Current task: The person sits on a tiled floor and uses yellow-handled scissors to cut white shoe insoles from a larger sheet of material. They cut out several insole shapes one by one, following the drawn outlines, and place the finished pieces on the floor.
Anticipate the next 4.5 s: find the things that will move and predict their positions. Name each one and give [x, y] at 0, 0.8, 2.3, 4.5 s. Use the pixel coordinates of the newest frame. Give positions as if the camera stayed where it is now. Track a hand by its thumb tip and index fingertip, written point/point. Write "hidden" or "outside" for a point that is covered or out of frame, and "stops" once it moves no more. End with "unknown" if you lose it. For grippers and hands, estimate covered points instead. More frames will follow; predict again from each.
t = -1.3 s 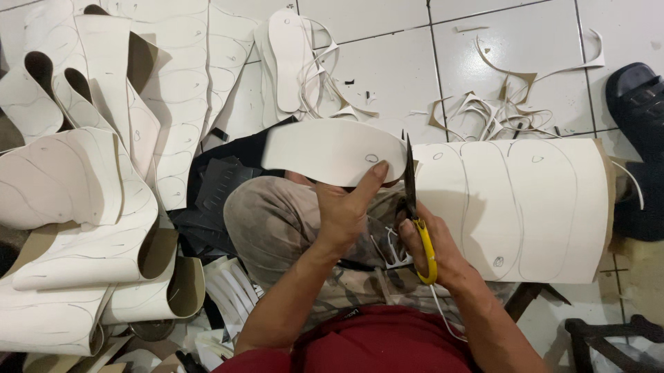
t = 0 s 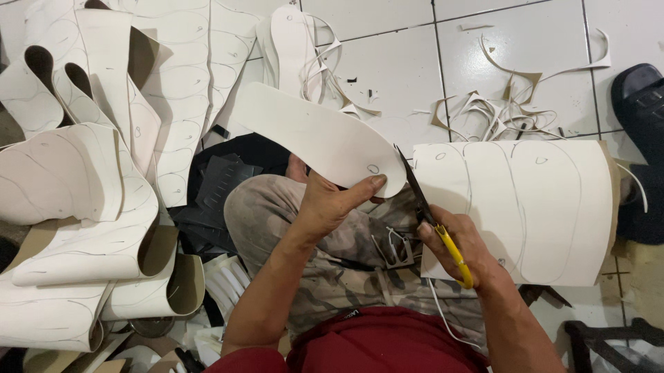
yellow-handled scissors: [431, 220] [432, 219] [507, 168] [543, 147]
white cut-out insole: [322, 138] [325, 140] [311, 91] [292, 56]
bunch of white offcut strips: [332, 75] [332, 75] [332, 75] [363, 70]
left hand: [385, 188]/[380, 157] [380, 193]/[377, 160] [315, 150]/[308, 120] [365, 101]/[350, 81]
right hand: [423, 230]/[425, 238] [425, 232]/[427, 241] [512, 166]/[491, 192] [576, 221]/[565, 235]

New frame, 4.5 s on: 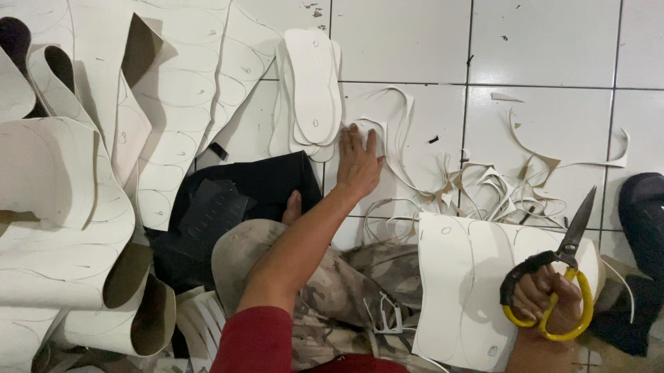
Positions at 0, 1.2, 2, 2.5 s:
yellow-handled scissors: [560, 267] [565, 288] [567, 281] [518, 300]
bunch of white offcut strips: [389, 135] [444, 158] stops
left hand: [383, 164]/[371, 138] [434, 251]/[431, 213] [423, 239]/[420, 235] [400, 326]/[404, 313]
right hand: [582, 361]/[567, 370] [564, 297]/[552, 307] [553, 293]/[543, 297] [488, 306]/[484, 311]

